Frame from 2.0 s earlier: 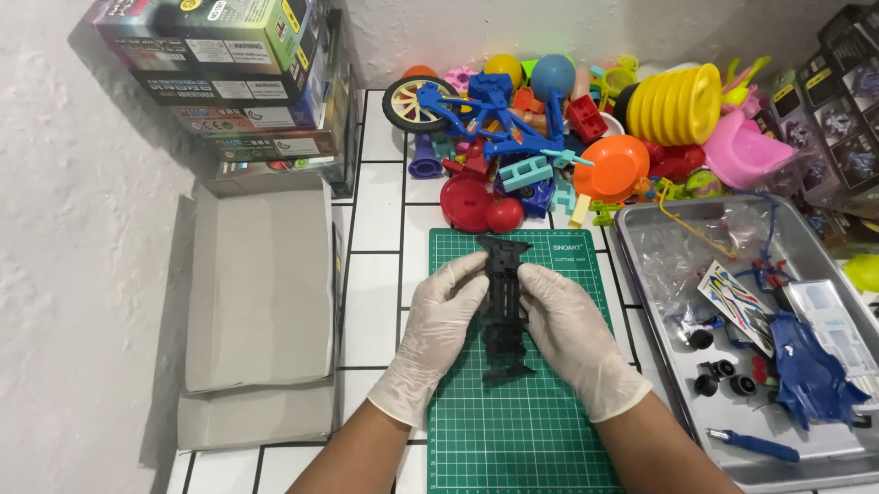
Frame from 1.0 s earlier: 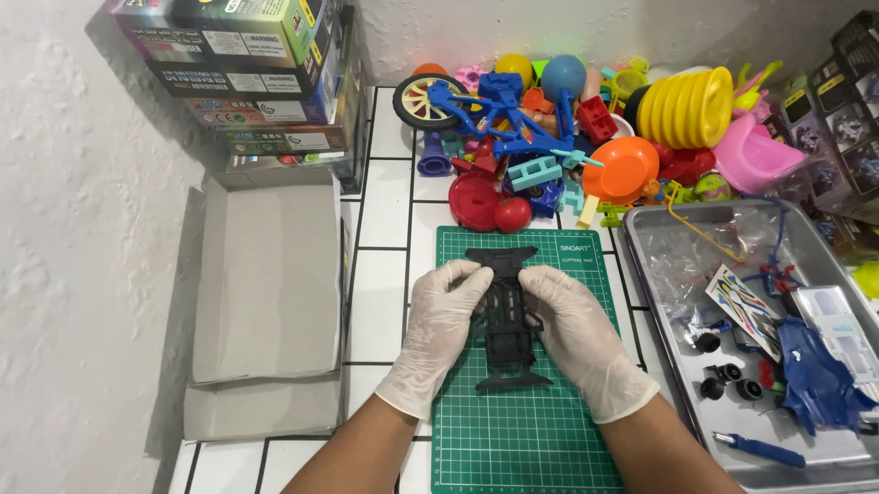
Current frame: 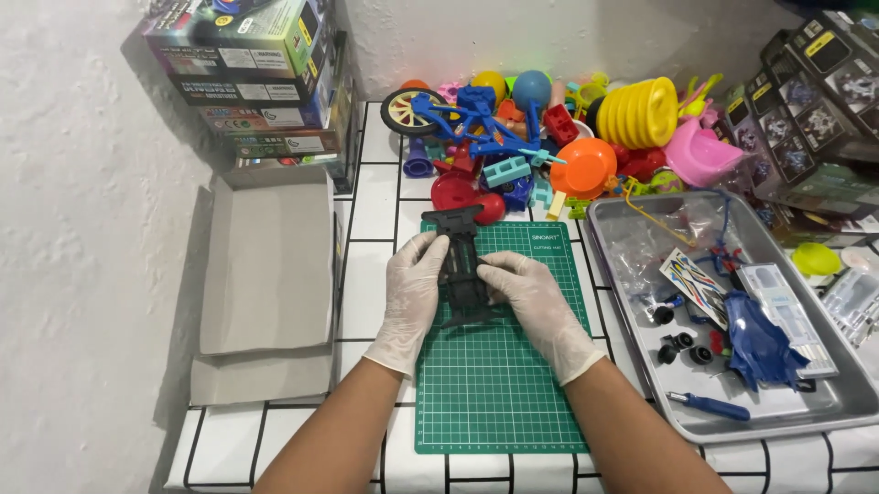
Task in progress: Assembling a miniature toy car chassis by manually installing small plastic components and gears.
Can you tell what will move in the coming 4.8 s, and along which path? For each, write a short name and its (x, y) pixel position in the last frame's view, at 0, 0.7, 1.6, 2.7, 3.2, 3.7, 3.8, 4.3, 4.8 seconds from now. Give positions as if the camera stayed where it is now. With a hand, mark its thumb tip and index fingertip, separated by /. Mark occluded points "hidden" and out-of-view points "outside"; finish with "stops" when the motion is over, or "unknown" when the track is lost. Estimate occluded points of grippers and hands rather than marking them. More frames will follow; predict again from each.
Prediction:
black toy car chassis: (461, 268) (470, 258) (483, 309) (483, 321) stops
clear screwdriver bit case: (784, 316) (784, 316) (784, 316) (784, 316) (774, 307) (782, 298) (776, 296) (799, 283) (636, 203)
blue car body shell: (760, 342) (760, 342) (760, 342) (721, 356) (727, 360) stops
left hand: (451, 238)/(455, 236) (475, 253)/(476, 248) (486, 293)/(476, 307) (532, 296)/(536, 280) (529, 296)/(535, 284) (525, 294)/(533, 283) (522, 294)/(531, 283) (516, 286)/(525, 274) (413, 238)/(410, 221)
right hand: (471, 268)/(471, 263) (494, 255)/(488, 252) (779, 313)/(774, 313) (732, 344)/(716, 329) (776, 337)/(787, 298) (777, 329)/(796, 310) (758, 333)/(803, 307) (774, 316)/(803, 273) (640, 231)/(618, 195)

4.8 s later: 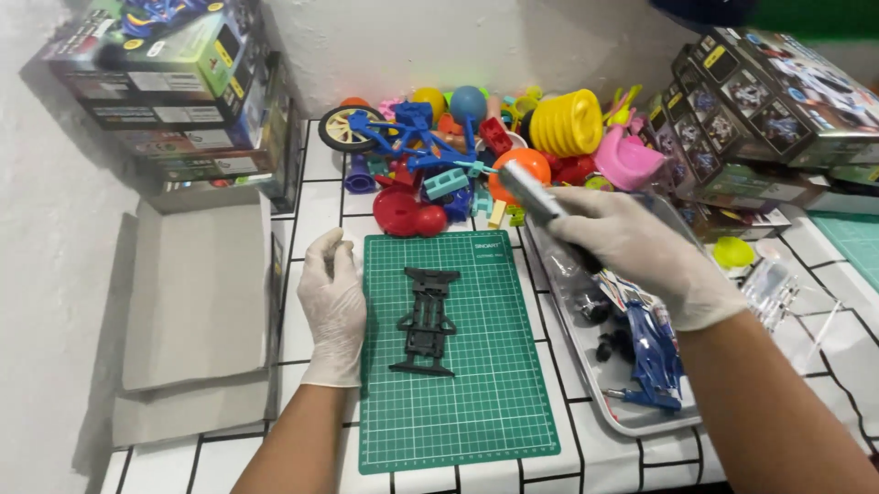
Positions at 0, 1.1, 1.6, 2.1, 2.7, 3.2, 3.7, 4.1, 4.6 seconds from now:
clear screwdriver bit case: (541, 204) (320, 201) (319, 202) (325, 205) (323, 213) (321, 204) stops
left hand: (346, 250)/(342, 234) (301, 251)/(275, 234) (297, 250)/(276, 232) (292, 251)/(278, 233) (307, 247)/(296, 229) (301, 247)/(289, 230) (315, 241)/(309, 222) (359, 246)/(386, 239) (368, 245)/(398, 241)
right hand: (549, 231)/(533, 198) (323, 229)/(336, 201) (314, 244)/(320, 200) (330, 251)/(327, 208) (326, 238)/(329, 204) (317, 243)/(320, 214) (367, 223)/(361, 217) (627, 286)/(626, 286) (612, 267)/(608, 232)

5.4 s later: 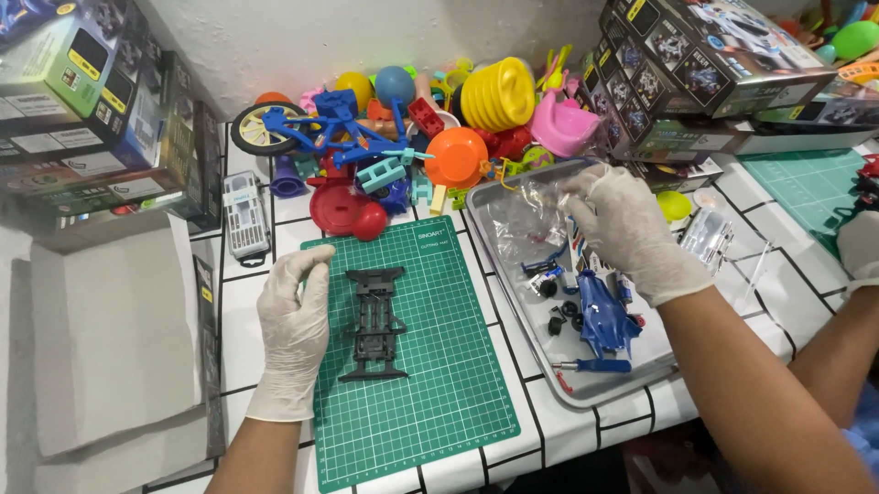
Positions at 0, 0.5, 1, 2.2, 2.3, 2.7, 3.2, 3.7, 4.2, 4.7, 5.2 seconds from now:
tiny metal part: hidden hidden hidden hidden hidden hidden hidden hidden (566, 324) (533, 310) (384, 336)
left hand: (321, 264)/(329, 250) (357, 282)/(362, 269) (369, 289)/(375, 281) (394, 298)/(396, 291) (407, 302)/(409, 293) (566, 326)/(561, 325) (605, 317)/(613, 305) (600, 320)/(599, 309) (563, 335)/(570, 324) (511, 338)/(524, 321) (393, 343)/(406, 288)
right hand: (566, 200)/(566, 192) (569, 293)/(564, 272) (574, 285)/(557, 240) (627, 281)/(619, 277) (623, 300)/(617, 292) (596, 310)/(606, 306) (618, 300)/(612, 303) (597, 313)/(590, 312) (575, 339)/(567, 330) (567, 323)/(551, 323) (385, 345)/(366, 328)

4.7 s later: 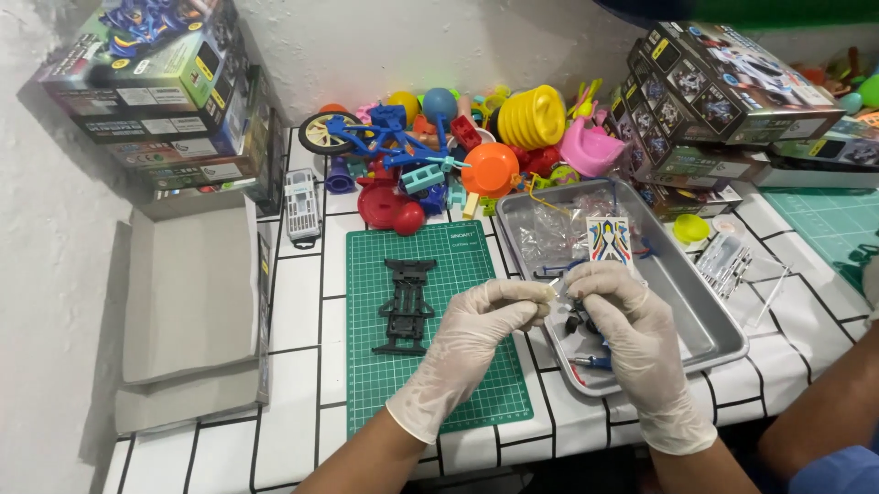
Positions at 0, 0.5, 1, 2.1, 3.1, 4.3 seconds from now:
tiny metal part: (555, 285) (425, 297) (399, 278) hidden (398, 266) (417, 270)
left hand: (534, 308)/(546, 294) (432, 305)/(445, 263) (405, 283)/(408, 257) (393, 259)/(393, 246) (398, 261)/(397, 248) (403, 294)/(388, 295)
right hand: (585, 298)/(571, 297) (428, 301)/(412, 284) (393, 293)/(386, 278) (418, 252)/(390, 262) (397, 276)/(400, 261) (420, 266)/(416, 265)

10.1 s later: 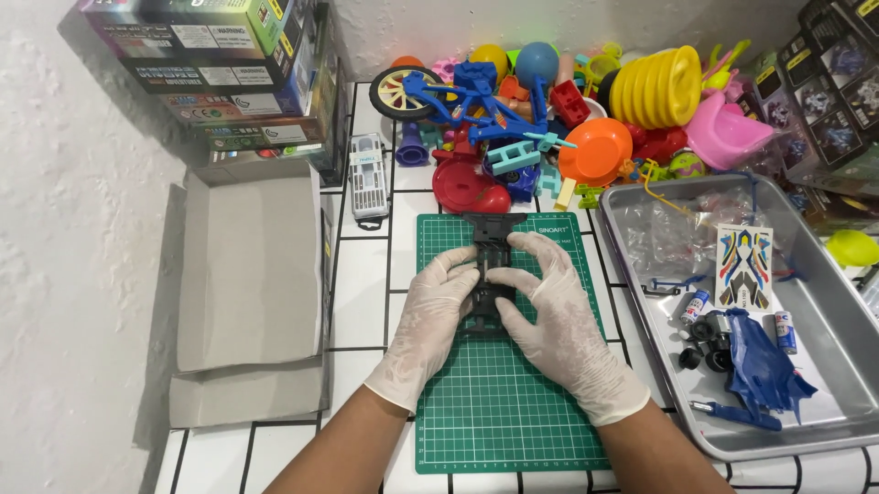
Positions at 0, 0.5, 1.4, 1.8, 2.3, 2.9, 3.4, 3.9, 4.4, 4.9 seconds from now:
black toy car chassis: (492, 274) (500, 278) (491, 271) (488, 266) (493, 271) (494, 274) (505, 284) stops
left hand: (480, 269)/(481, 249) (488, 278)/(489, 250) (482, 269)/(476, 243) (479, 268)/(471, 237) (484, 262)/(489, 245) (487, 262)/(493, 251) (498, 270)/(502, 259) (499, 276)/(504, 268) stops
right hand: (501, 303)/(488, 279) (499, 300)/(499, 283) (520, 291)/(502, 285) (513, 271)/(511, 252) (515, 273)/(510, 267) (516, 272)/(509, 273) (570, 251)/(564, 238) (708, 307)/(689, 298) (667, 300)/(676, 294) (676, 309)/(672, 300)

